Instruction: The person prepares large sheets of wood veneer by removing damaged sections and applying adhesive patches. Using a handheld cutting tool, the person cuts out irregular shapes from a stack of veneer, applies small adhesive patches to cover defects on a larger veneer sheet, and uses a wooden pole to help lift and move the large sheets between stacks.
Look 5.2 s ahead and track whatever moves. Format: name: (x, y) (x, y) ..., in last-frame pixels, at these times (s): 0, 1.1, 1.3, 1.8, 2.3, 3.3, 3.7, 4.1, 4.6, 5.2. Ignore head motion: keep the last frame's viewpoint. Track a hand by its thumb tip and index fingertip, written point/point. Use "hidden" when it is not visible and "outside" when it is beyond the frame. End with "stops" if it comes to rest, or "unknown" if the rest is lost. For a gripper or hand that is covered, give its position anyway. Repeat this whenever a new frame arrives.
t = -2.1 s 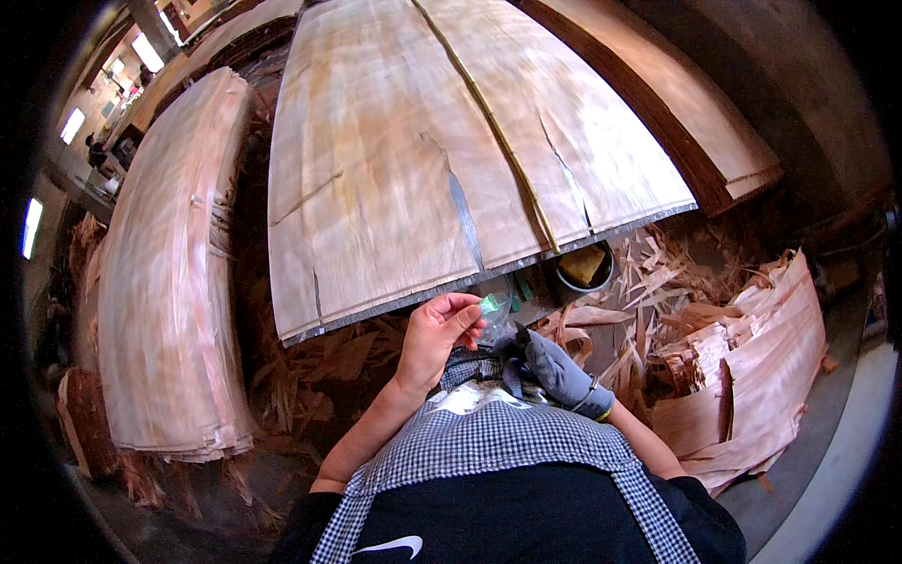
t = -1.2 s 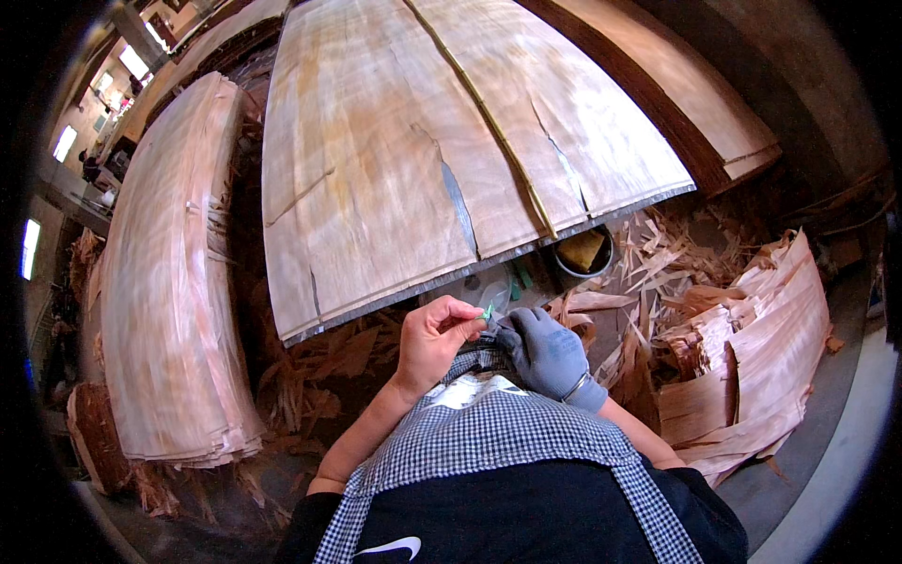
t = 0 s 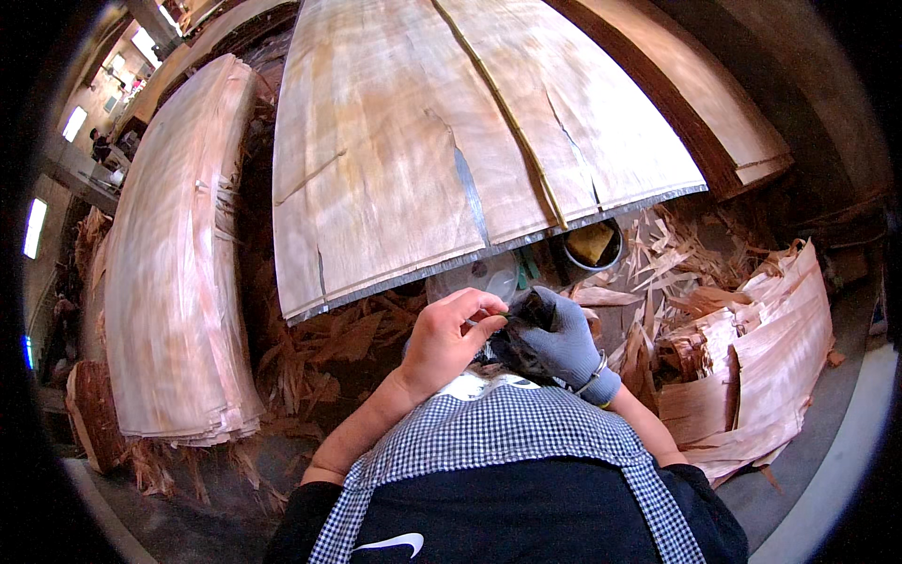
small green packet: (503, 314) (494, 316) (496, 317) (535, 417) hidden hidden hidden (481, 311) hidden hidden
black utility knife: (537, 309) (535, 333) (539, 335) (612, 326) (610, 312) (589, 301) (587, 300) (621, 297) (602, 295) (616, 306)
left hand: (501, 321)/(498, 312) (482, 302)/(497, 310) (488, 302)/(504, 303) (508, 397)/(521, 392) outside outside outside (465, 327)/(458, 326) (471, 357)/(478, 353) (492, 333)/(497, 329)
right hand: (513, 328)/(514, 316) (507, 335)/(512, 316) (511, 335)/(516, 316) (557, 328)/(559, 311) (570, 315)/(569, 306) (548, 309)/(547, 302) (546, 310)/(547, 302) (588, 295)/(585, 289) (572, 304)/(571, 296) (591, 305)/(589, 302)

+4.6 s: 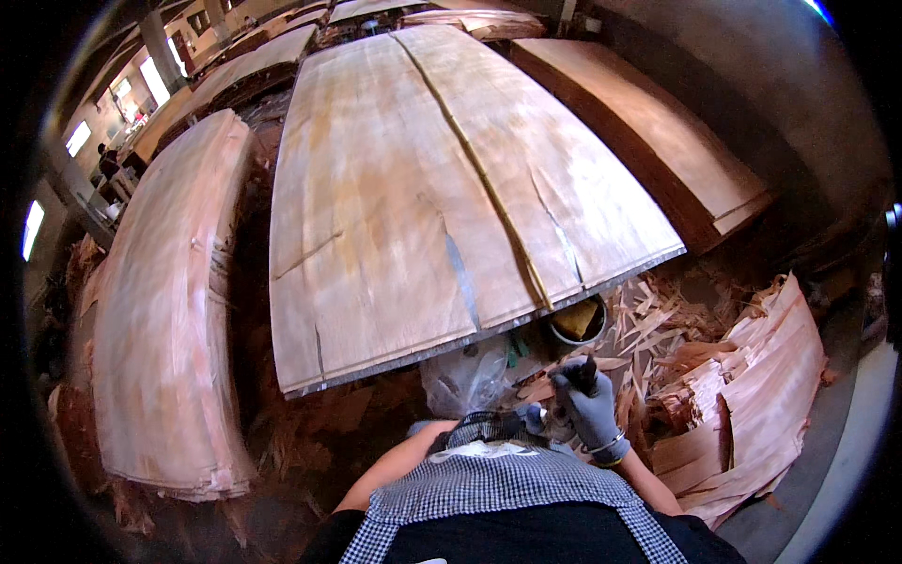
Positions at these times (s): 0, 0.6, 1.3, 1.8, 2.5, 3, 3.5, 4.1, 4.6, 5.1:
black utility knife: (585, 374) (599, 382) (610, 332) (556, 365) (502, 405) (491, 397) (476, 407) (448, 408) (448, 404) (477, 382)
left hand: (464, 432)/(470, 429) (483, 410)/(488, 405) (501, 372)/(502, 375) (498, 366)/(507, 367) (493, 367)/(507, 360) (499, 325)/(515, 317) (453, 299)/(481, 293) (446, 299)/(453, 289) (469, 325)/(483, 321) (495, 378)/(500, 370)
right hand: (557, 384)/(557, 377) (575, 383)/(573, 380) (597, 323)/(579, 323) (532, 371)/(549, 358) (497, 411)/(499, 399) (491, 415)/(484, 404) (469, 421)/(466, 403) (443, 424)/(442, 412) (443, 421)/(441, 409) (469, 405)/(468, 384)

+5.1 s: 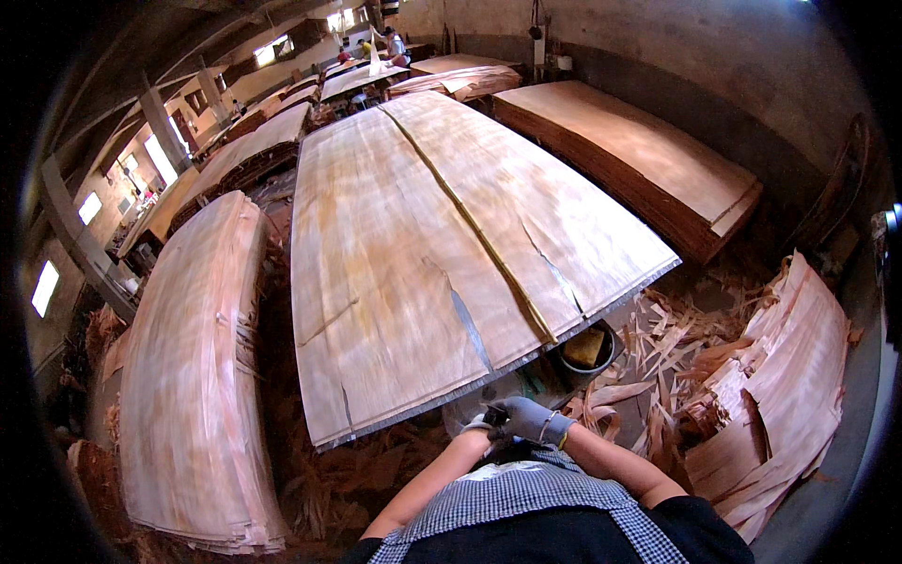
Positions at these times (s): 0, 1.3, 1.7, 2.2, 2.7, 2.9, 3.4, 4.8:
black utility knife: (495, 416) hidden (619, 405) (746, 507) (759, 512) (768, 515) (723, 496) (535, 341)
torn reddish veneer piece: hidden hidden hidden (768, 473) (774, 471) (783, 472) (777, 440) (461, 341)
left hand: (513, 412)/(519, 405) (530, 429)/(521, 398) (547, 447)/(543, 427) (549, 466)/(541, 450) (597, 448)/(593, 442) (674, 435)/(667, 430) (745, 450)/(747, 440) (414, 323)/(410, 297)
right hand: (489, 437)/(487, 419) (509, 439)/(508, 425) (624, 416)/(621, 404) (743, 499)/(740, 501) (758, 500)/(753, 501) (768, 503)/(763, 499) (723, 497)/(719, 491) (523, 351)/(533, 342)

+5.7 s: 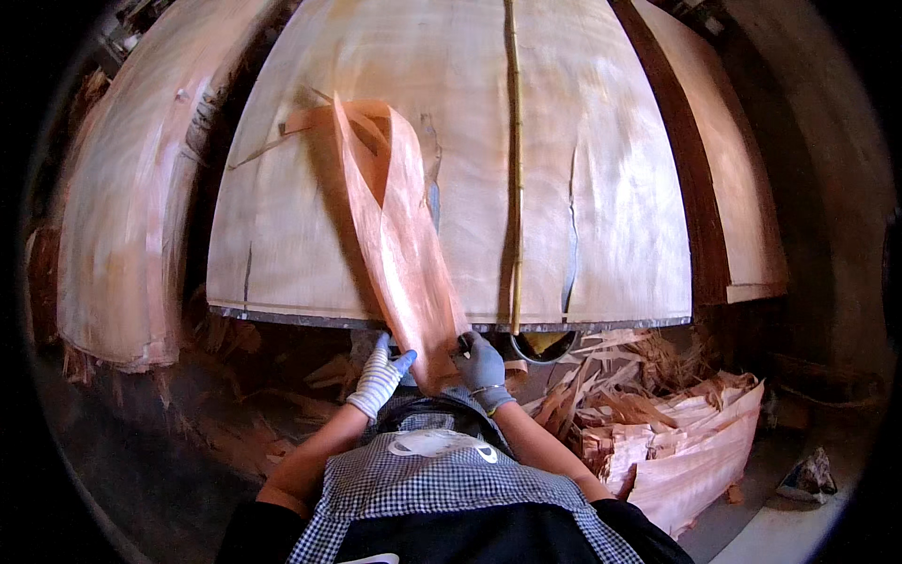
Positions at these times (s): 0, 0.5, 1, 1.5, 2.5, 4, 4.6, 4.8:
black utility knife: (464, 345) (440, 299) (658, 255) (591, 299) (588, 291) (538, 416) (579, 283) (565, 406)
torn reddish veneer piece: (402, 247) (397, 229) (568, 149) (551, 231) (523, 205) (525, 215) stops
left hand: (409, 354)/(393, 336) (394, 323)/(412, 310) (522, 187)/(523, 182) (512, 264)/(490, 258) (529, 293)/(548, 259) (563, 177)/(569, 150) (559, 186)/(569, 150) (559, 187)/(569, 151)
right hand: (452, 354)/(462, 344) (428, 312)/(428, 296) (645, 258)/(643, 255) (581, 297)/(583, 297) (581, 293)/(583, 295) (534, 415)/(542, 403) (577, 299)/(583, 295) (561, 408)/(570, 396)

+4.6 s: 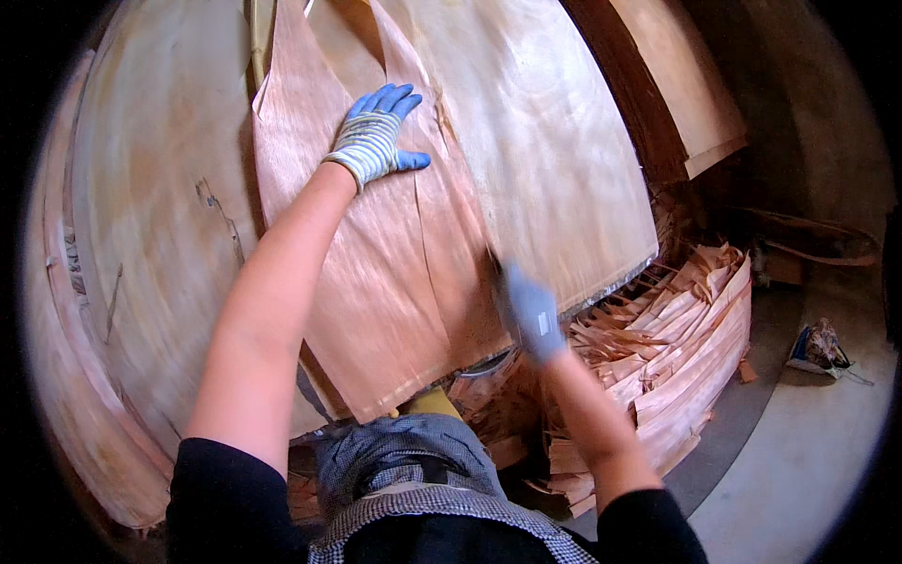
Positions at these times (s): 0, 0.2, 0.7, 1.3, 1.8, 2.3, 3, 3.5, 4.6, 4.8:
black utility knife: (496, 268) (530, 409) (463, 297) (453, 288) (484, 284) (480, 290) (252, 308) (360, 330) (353, 353) (358, 354)
torn reddish veneer piece: (378, 226) (387, 221) (369, 212) (90, 246) (207, 328) (194, 326) (145, 324) (229, 253) (233, 289) (236, 277)
long bamboo pole: (259, 42) (259, 42) (259, 42) (259, 42) (259, 42) (359, 84) (445, 181) stops
left hand: (417, 155)/(413, 95) (418, 155)/(414, 96) (311, 229)/(269, 215) unknown
right hand: (500, 292)/(507, 280) (527, 413)/(533, 396) (466, 308)/(474, 302) (462, 300)/(465, 292) (471, 300)/(474, 283) (472, 299)/(484, 291) (210, 301)/(232, 294) (337, 338)/(352, 342) (349, 373)/(365, 365) (353, 372)/(369, 365)

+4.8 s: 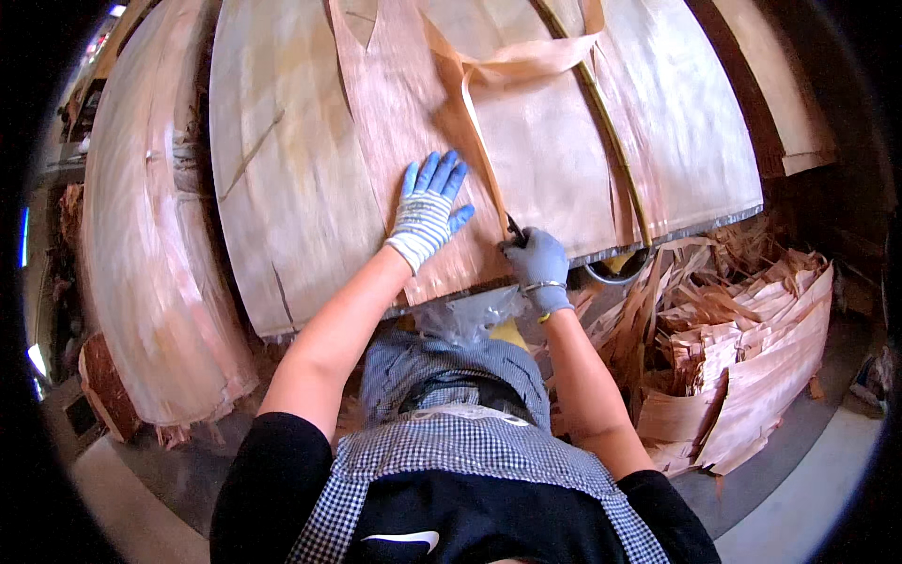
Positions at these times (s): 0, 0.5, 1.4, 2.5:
black utility knife: (516, 230) (492, 226) (491, 362) (484, 163)
left hand: (469, 208)/(463, 166) (413, 46)/(423, 38) (418, 51)/(415, 24) (449, 109)/(458, 78)
right hand: (509, 245)/(522, 245) (484, 233)/(494, 229) (488, 366)/(495, 353) (497, 183)/(502, 178)

